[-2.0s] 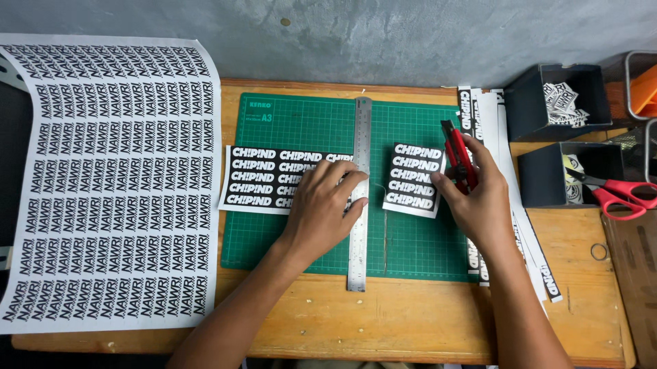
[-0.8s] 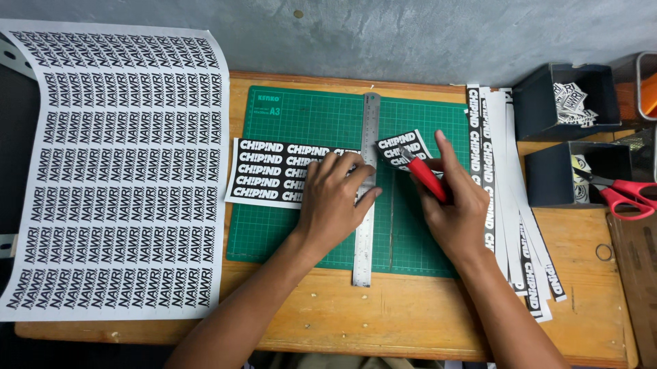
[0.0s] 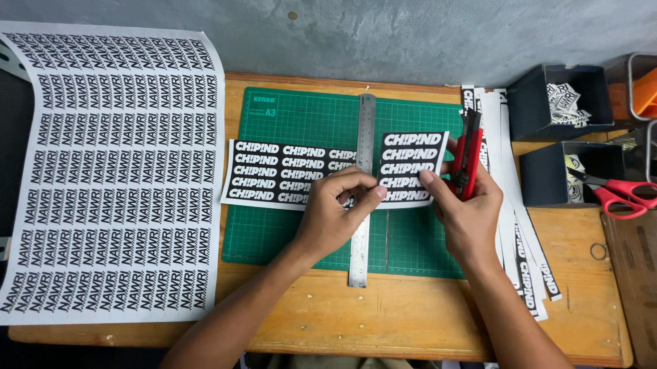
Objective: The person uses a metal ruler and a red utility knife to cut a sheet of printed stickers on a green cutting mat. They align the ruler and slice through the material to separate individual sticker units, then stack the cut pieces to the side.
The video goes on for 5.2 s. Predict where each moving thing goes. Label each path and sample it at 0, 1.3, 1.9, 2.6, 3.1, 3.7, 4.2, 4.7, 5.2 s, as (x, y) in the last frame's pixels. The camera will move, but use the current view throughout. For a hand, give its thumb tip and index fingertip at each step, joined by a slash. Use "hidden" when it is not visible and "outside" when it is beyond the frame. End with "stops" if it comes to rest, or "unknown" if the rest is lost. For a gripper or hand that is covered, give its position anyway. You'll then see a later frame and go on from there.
red utility knife: (468, 156) (467, 153) (468, 153) (469, 151) (466, 153) (460, 155) (441, 161) (464, 154) (479, 153)
wide black CHIPIND sticker sheet: (295, 176) (295, 176) (295, 176) (295, 176) (295, 176) (295, 176) (295, 176) (298, 177) (325, 184)
CHIPIND sticker block with white side border: (411, 169) (412, 164) (413, 163) (413, 163) (409, 166) (395, 167) (389, 158) (431, 115) (431, 115)
left hand: (384, 189)/(380, 195) (377, 186)/(387, 180) (377, 186)/(388, 203) (374, 186)/(388, 203) (376, 180)/(376, 153) (364, 178)/(364, 148) (367, 175)/(356, 143) (343, 190)/(343, 134) (384, 190)/(372, 140)
right hand: (423, 175)/(446, 144) (425, 168)/(435, 173) (426, 167)/(437, 173) (426, 168)/(438, 173) (423, 172)/(434, 172) (416, 172)/(431, 157) (404, 188)/(421, 158) (442, 166)/(448, 147) (457, 168)/(466, 149)

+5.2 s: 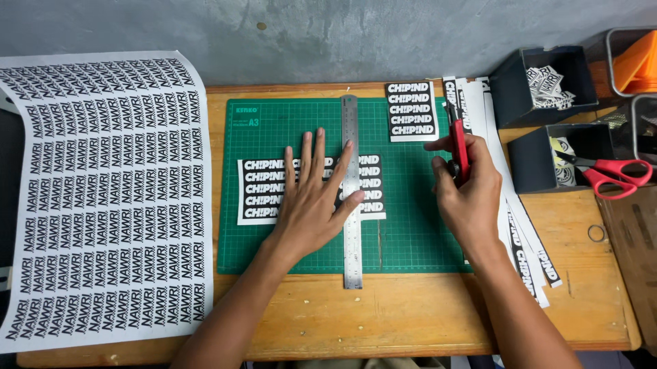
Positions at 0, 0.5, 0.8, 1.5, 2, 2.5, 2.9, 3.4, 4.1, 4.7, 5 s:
red utility knife: (458, 146) (411, 167) (429, 160) (376, 192) (377, 194) stops
metal ruler: (351, 192) (351, 189) (350, 189) (343, 191) (328, 198) (328, 198) (331, 193) (328, 191) stops
wide black CHIPIND sticker sheet: (311, 189) (323, 194) (318, 194) (311, 195) stops
left hand: (366, 190)/(352, 142) (370, 224)/(353, 155) (362, 212)/(345, 154) (346, 222)/(340, 167) (345, 245)/(326, 171) (352, 239)/(326, 172) (348, 237)/(331, 169) (345, 239)/(328, 170) (350, 233)/(327, 169) (343, 228)/(332, 169) (346, 233)/(331, 171)
right hand: (438, 162)/(444, 142) (404, 180)/(414, 164) (416, 177)/(427, 157) (369, 208)/(379, 190) (368, 210)/(379, 193) stops

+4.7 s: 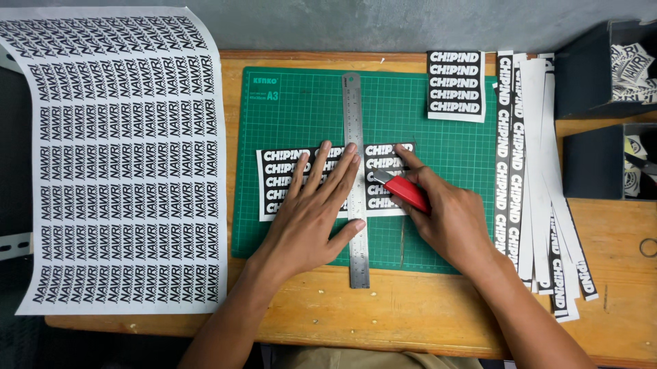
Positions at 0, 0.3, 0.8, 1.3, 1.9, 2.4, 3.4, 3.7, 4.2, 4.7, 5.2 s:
red utility knife: (403, 191) (404, 191) (403, 191) (403, 191) (431, 174) (424, 177) stops
right hand: (397, 203)/(407, 188) (397, 204)/(407, 189) (397, 203)/(406, 188) (397, 203)/(407, 188) (406, 186)/(422, 180) (402, 190)/(420, 182) stops

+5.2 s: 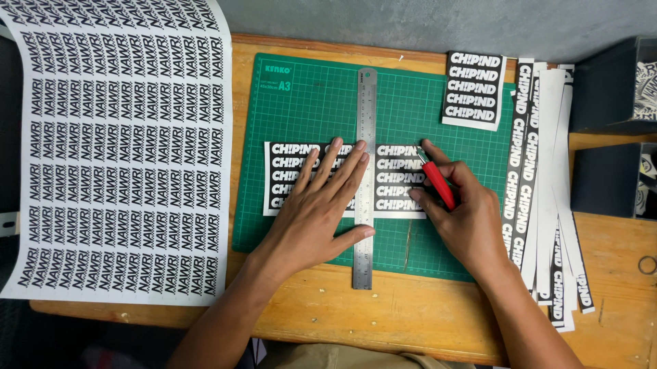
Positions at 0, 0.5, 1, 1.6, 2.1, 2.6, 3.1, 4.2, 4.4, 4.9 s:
red utility knife: (437, 181) (437, 181) (479, 158) (490, 153) (489, 153) (472, 155) (394, 172) (387, 168) (388, 167) (388, 178)
left hand: (376, 233)/(367, 157) (376, 233)/(367, 157) (368, 228)/(365, 165) (370, 225)/(361, 180) (367, 225)/(361, 177) (360, 220)/(363, 177) (363, 224)/(367, 175) (361, 224)/(366, 176) (358, 223)/(367, 177) (355, 225)/(365, 182)
right hand: (414, 194)/(432, 186) (414, 194)/(433, 186) (435, 172)/(453, 169) (448, 166)/(464, 165) (449, 167)/(463, 163) (448, 168)/(455, 142) (388, 190)/(400, 152) (387, 186)/(389, 150) (391, 186)/(389, 152) (389, 194)/(387, 162)

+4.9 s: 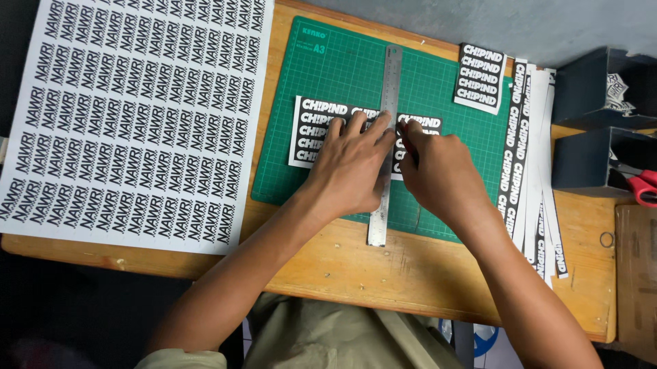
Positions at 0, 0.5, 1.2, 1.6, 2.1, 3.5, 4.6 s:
red utility knife: (408, 141) (404, 148) (401, 150) (403, 164) (400, 200) (417, 152) (461, 137)
left hand: (378, 179)/(391, 139) (368, 181)/(390, 141) (364, 182)/(388, 143) (368, 179)/(389, 142) (376, 179)/(393, 141) (380, 178)/(390, 137) (385, 176)/(394, 129)
right hand: (409, 155)/(407, 128) (409, 166)/(406, 132) (406, 167)/(404, 150) (405, 184)/(405, 149) (402, 223)/(403, 184) (413, 171)/(422, 138) (434, 152)/(465, 112)

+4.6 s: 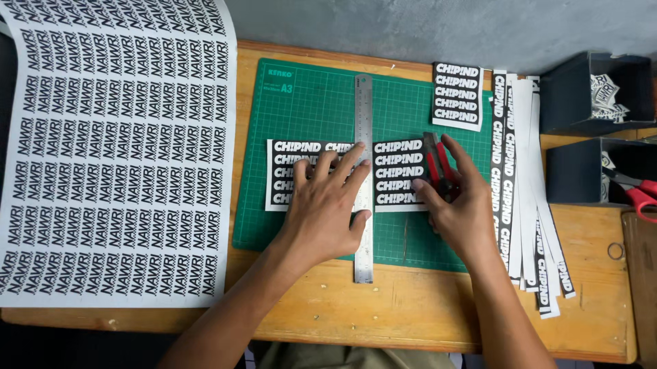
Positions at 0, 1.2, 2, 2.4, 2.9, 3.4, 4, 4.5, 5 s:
red utility knife: (439, 166) (441, 139) (380, 167) (452, 162) (453, 178) (450, 175) (507, 158) (432, 179) (440, 175)
wide black CHIPIND sticker sheet: (319, 175) (319, 175) (319, 175) (319, 175) (319, 175) (325, 176) (326, 180) (366, 192) (362, 192)
small black CHIPIND sticker block: (399, 175) (401, 174) (397, 177) (401, 188) (404, 185) (411, 178) (474, 115) (520, 90) (520, 90)
left hand: (363, 215)/(368, 166) (362, 207)/(369, 154) (358, 205)/(365, 158) (357, 205)/(365, 160) (373, 213)/(371, 168) (378, 212)/(371, 168) (352, 180)/(333, 126) (373, 195)/(354, 134) (332, 205)/(356, 151)
right hand: (414, 183)/(441, 139) (418, 158)/(452, 120) (378, 182)/(384, 146) (437, 182)/(453, 156) (428, 197)/(450, 166) (425, 199)/(449, 152) (478, 168)/(505, 139) (403, 212)/(430, 155) (419, 201)/(434, 166)

